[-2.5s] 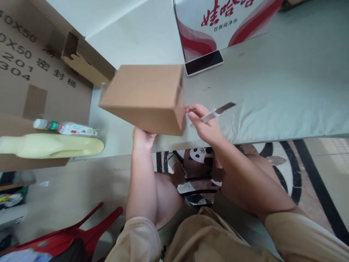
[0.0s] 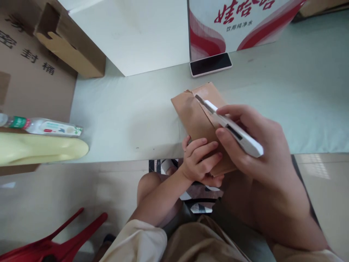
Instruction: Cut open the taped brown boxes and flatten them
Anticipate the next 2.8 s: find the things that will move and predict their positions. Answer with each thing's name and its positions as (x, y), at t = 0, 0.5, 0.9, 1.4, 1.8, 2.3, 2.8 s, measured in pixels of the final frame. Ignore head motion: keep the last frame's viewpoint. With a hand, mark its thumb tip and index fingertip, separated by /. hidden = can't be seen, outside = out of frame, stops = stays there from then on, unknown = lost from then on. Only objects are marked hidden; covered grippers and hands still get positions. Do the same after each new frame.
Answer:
small brown cardboard box: (202, 122) (200, 121) (200, 121) (200, 119) (201, 120) (203, 121) (210, 118)
white utility knife: (232, 128) (221, 127) (225, 127) (221, 126) (228, 128) (232, 129) hidden
left hand: (223, 180)/(221, 158) (221, 177)/(223, 158) (222, 177)/(222, 158) (221, 177)/(221, 156) (222, 175)/(222, 155) (223, 176)/(221, 155) (209, 161)/(199, 137)
right hand: (219, 131)/(213, 117) (213, 130)/(205, 115) (217, 130)/(208, 119) (214, 130)/(205, 117) (220, 132)/(212, 121) (225, 131)/(216, 121) unknown

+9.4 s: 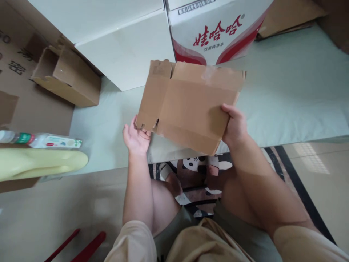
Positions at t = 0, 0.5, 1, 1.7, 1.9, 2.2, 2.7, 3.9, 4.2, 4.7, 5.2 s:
small brown cardboard box: (190, 106) (193, 116) outside (278, 27) stops
left hand: (129, 123)/(136, 118) (134, 119)/(143, 119) (132, 119)/(142, 121) (133, 118)/(143, 121) (129, 120)/(139, 123) (137, 130)/(136, 138) (157, 141)/(157, 144) (160, 137)/(156, 147) (159, 136)/(154, 147) (133, 131)/(129, 143) (127, 135)/(122, 146)
right hand: (217, 105)/(206, 107) (219, 130)/(222, 133) (288, 90)/(279, 90) (231, 128)/(231, 120) stops

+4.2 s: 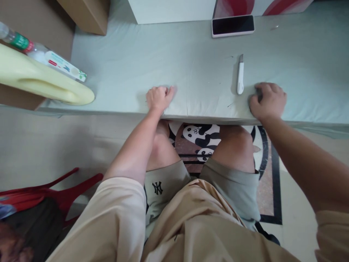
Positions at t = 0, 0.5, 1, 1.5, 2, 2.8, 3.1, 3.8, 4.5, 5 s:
white utility knife: (240, 76) (240, 76) (240, 76) (240, 76) (240, 76) (240, 76) (216, 72) outside outside (222, 41)
small brown cardboard box: (86, 15) (86, 15) (86, 15) (86, 15) (86, 15) (86, 15) (86, 15) outside outside (63, 39)
left hand: (173, 87)/(165, 97) (146, 73)/(140, 85) (138, 75)/(131, 86) (148, 77)/(140, 85) (148, 76)/(143, 83) (146, 65)/(138, 81) (134, 71)/(125, 85) (118, 69)/(115, 85) (113, 66)/(109, 84) (80, 55)/(96, 51)
right hand: (252, 97)/(253, 88) (252, 97)/(252, 89) (251, 96)/(252, 90) (253, 95)/(250, 89) (251, 95)/(249, 90) (247, 89)/(250, 89) (213, 75)/(216, 71) outside outside (195, 44)/(194, 40)

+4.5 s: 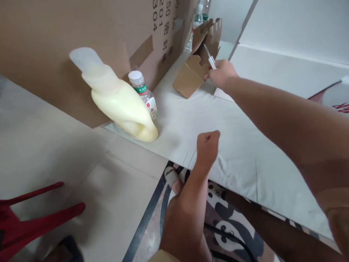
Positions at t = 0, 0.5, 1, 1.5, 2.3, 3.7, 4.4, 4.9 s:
white utility knife: (212, 61) outside outside outside outside outside outside outside
small brown cardboard box: (195, 67) (267, 151) (274, 152) (261, 150) (235, 129) (269, 140) (253, 143) (255, 144)
left hand: (218, 132)/(207, 145) (220, 128)/(221, 122) (272, 140)/(272, 136) (279, 136)/(267, 125) (241, 124)/(240, 118) (286, 151)/(284, 140) (319, 173)/(313, 161) (312, 172)/(322, 162)
right hand: (208, 74)/(208, 75) (343, 162)/(332, 154) unknown

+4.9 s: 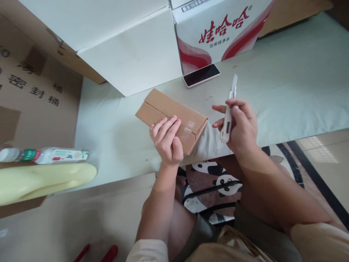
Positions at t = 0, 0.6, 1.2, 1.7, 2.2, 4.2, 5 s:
white utility knife: (229, 113) (248, 111) (235, 148) (230, 154) (226, 147) (212, 123) (217, 114)
small brown cardboard box: (172, 122) (172, 122) (172, 121) (171, 120) (172, 119) (163, 116) (178, 112)
left hand: (175, 137)/(183, 120) (175, 138)/(183, 121) (175, 137)/(183, 121) (176, 138)/(184, 121) (174, 139)/(181, 124) (146, 139)/(149, 130) (161, 140)/(157, 128)
right hand: (231, 106)/(229, 101) (230, 112)/(229, 105) (209, 141)/(207, 143) (207, 143)/(205, 147) (203, 141)/(203, 143) (216, 129)/(208, 117) (195, 137)/(196, 123)

